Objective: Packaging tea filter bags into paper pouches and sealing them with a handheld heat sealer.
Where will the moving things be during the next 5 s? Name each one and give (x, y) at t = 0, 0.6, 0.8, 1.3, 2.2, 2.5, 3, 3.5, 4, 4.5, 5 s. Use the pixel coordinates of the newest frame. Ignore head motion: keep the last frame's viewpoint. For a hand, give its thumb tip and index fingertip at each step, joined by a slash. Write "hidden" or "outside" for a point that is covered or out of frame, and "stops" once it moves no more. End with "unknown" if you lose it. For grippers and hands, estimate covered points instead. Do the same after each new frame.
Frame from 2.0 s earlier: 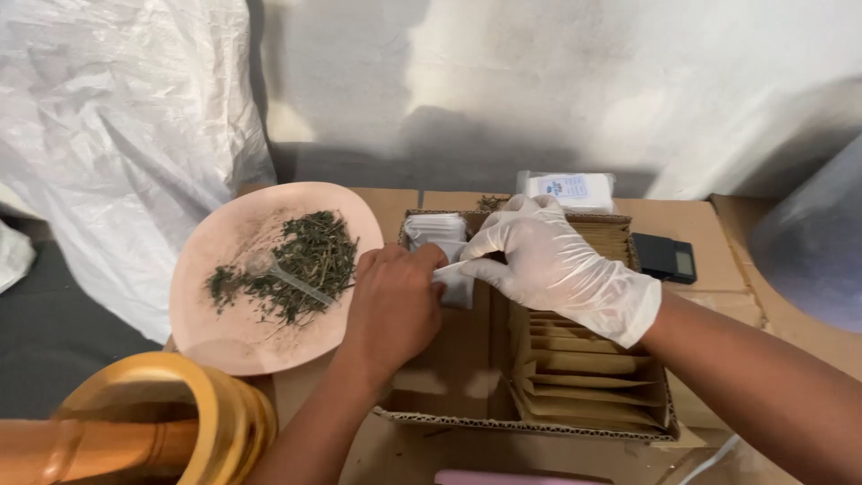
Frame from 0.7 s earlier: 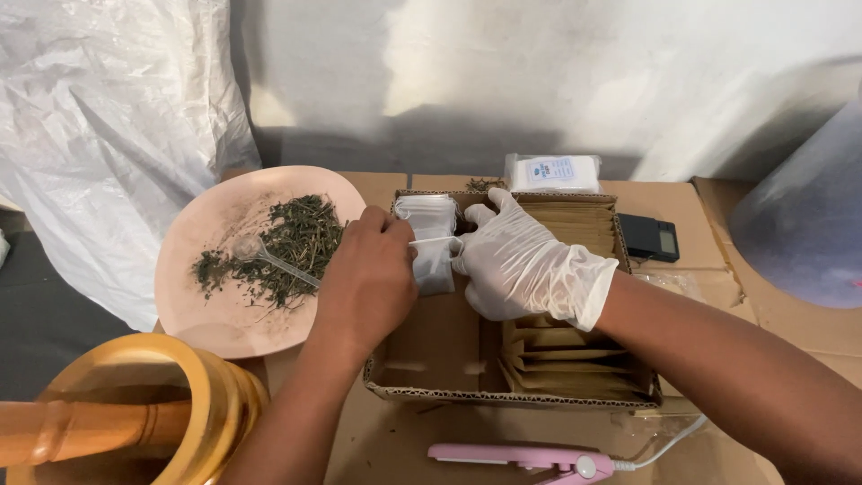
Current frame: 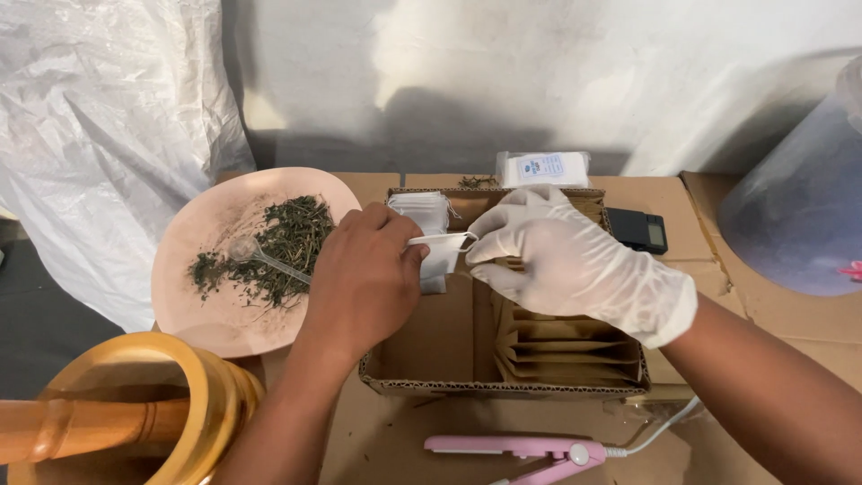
white tea filter bag: (436, 252) (526, 291) (525, 300) (492, 318) (476, 334) (480, 334) (475, 306) (472, 309) stops
pink handheld heat sealer: (523, 458) (523, 458) (523, 458) (523, 458) (510, 465) (575, 464) (536, 301) (510, 307) stops
left hand: (419, 247)/(414, 246) (509, 298)/(497, 262) (517, 312)/(511, 294) (486, 330)/(459, 337) (462, 333)/(460, 333) (465, 338)/(464, 315) (460, 330)/(447, 290) (454, 328)/(439, 277) (447, 328)/(438, 276) (445, 326)/(436, 281) (434, 322)/(430, 277)
right hand: (480, 273)/(467, 269) (561, 308)/(550, 293) (568, 321)/(549, 302) (557, 352)/(535, 342) outside/(497, 425) (601, 482)/(530, 447) (498, 336)/(539, 257) (477, 335)/(508, 267) (472, 341)/(505, 275) (472, 336)/(502, 280) (482, 331)/(504, 267)

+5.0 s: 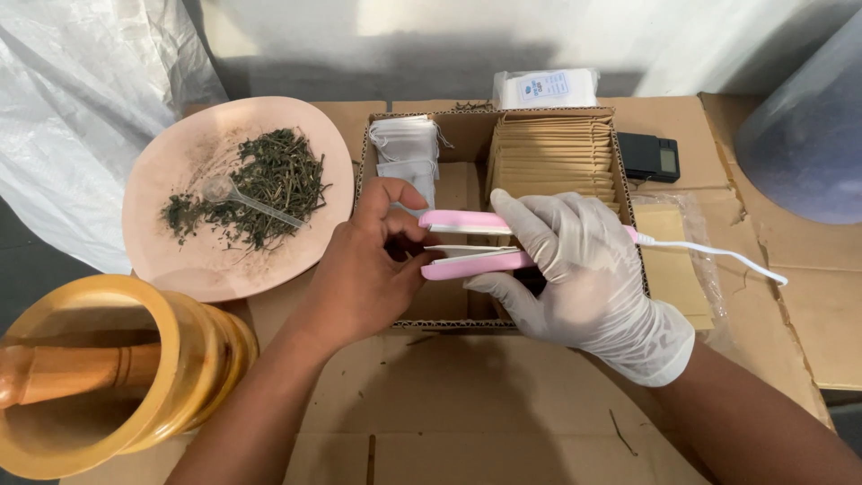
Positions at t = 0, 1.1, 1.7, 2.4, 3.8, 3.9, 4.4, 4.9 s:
right hand: (475, 269)/(498, 195) (474, 259)/(495, 201) (460, 284)/(494, 193) (476, 266)/(499, 202) (466, 269)/(495, 208) stops

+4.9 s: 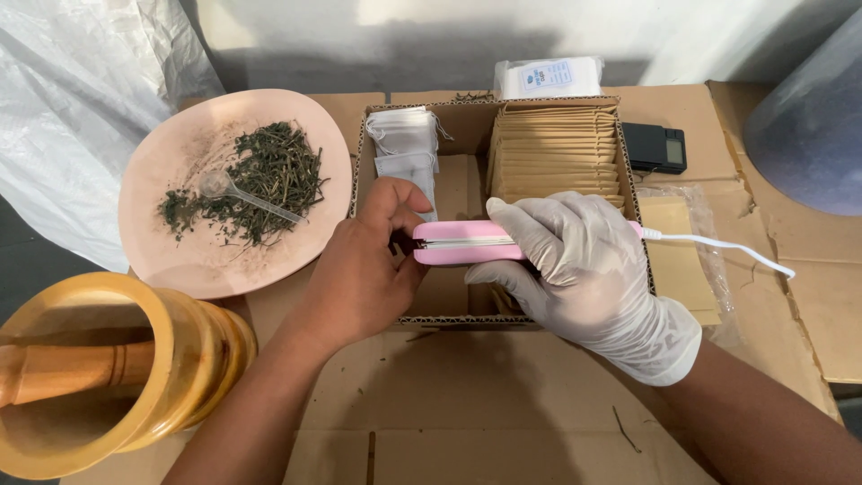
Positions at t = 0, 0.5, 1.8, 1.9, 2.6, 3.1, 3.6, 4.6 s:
left hand: (417, 256)/(422, 212) (460, 272)/(453, 233) (458, 289)/(459, 270) (459, 281)/(458, 272) (457, 278)/(459, 272) (454, 276)/(458, 271) (449, 277)/(455, 275) (452, 278)/(459, 267)
right hand: (466, 265)/(495, 206) (473, 262)/(496, 213) (478, 248)/(527, 237) (476, 249)/(529, 240) (471, 254)/(516, 219) (472, 255)/(516, 220) (469, 256)/(523, 231) (474, 251)/(524, 231)

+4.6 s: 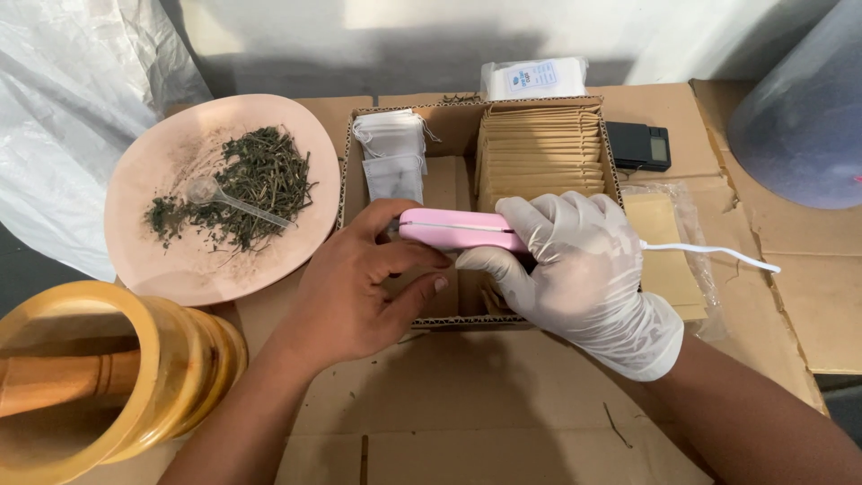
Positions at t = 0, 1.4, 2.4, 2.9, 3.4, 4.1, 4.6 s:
pink handheld heat sealer: (492, 232) (491, 231) (488, 239) (488, 238) (489, 236) (488, 235) (520, 191)
left hand: (440, 279)/(447, 267) (440, 280)/(435, 277) (436, 270)/(441, 277) (430, 269)/(439, 276) (431, 265)/(436, 275) (432, 267)/(441, 269) (440, 294)/(475, 250)
right hand: (462, 251)/(511, 230) (466, 253)/(511, 228) (460, 259)/(503, 227) (458, 259)/(505, 231) (460, 256)/(509, 237) (462, 254)/(509, 234) (498, 215)/(545, 193)

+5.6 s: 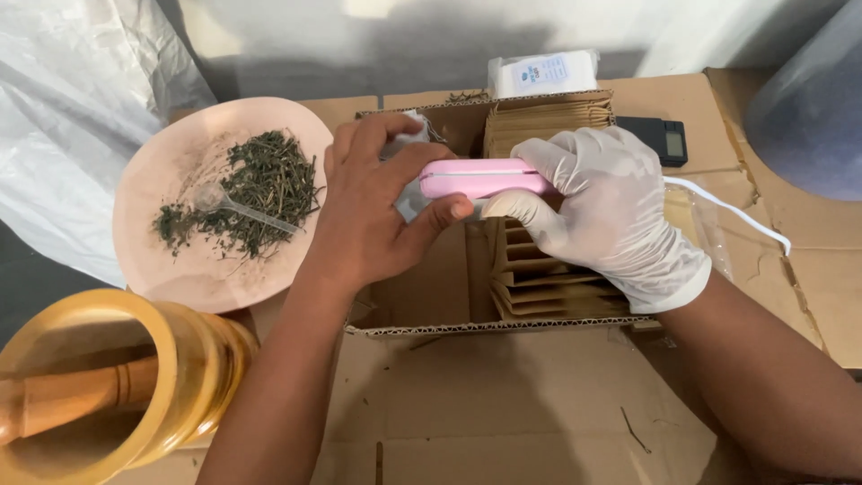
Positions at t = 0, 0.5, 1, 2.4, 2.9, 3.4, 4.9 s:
left hand: (466, 207)/(454, 161) (466, 217)/(457, 168) (464, 212)/(449, 177) stops

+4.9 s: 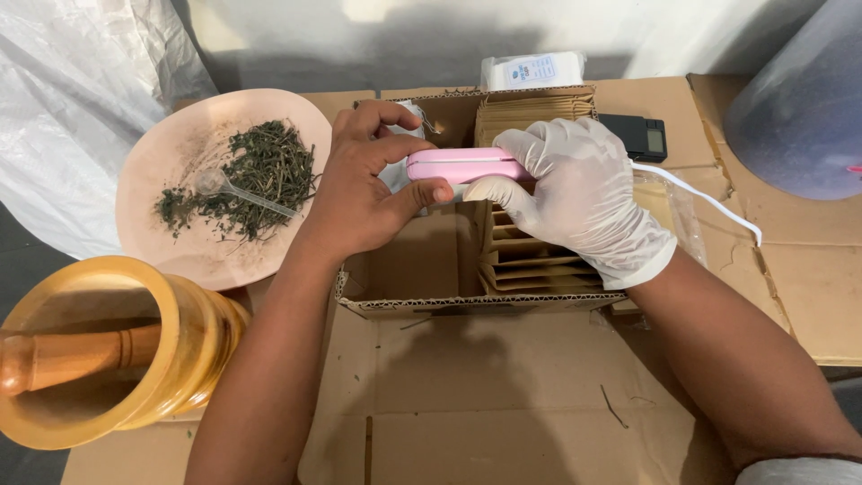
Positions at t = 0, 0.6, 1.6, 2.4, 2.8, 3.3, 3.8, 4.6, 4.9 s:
white tea filter bag: (458, 191) (459, 191) (460, 192) (459, 191) (451, 194) (448, 176) stops
pink handheld heat sealer: (492, 164) (491, 164) (492, 165) (492, 164) (494, 160) (563, 250) (504, 351) (462, 360) (461, 361)
left hand: (451, 190)/(439, 161) (451, 189)/(439, 161) (450, 191)/(440, 162) (452, 189)/(439, 163) (436, 194)/(433, 129) (438, 185)/(428, 128) stops
right hand: (467, 185)/(519, 170) (467, 183)/(511, 164) (469, 185)/(519, 169) (467, 185)/(516, 167) (470, 190)/(514, 160) (550, 307)/(547, 203) (504, 396)/(521, 331) (518, 332)/(460, 317) (483, 346)/(492, 357)

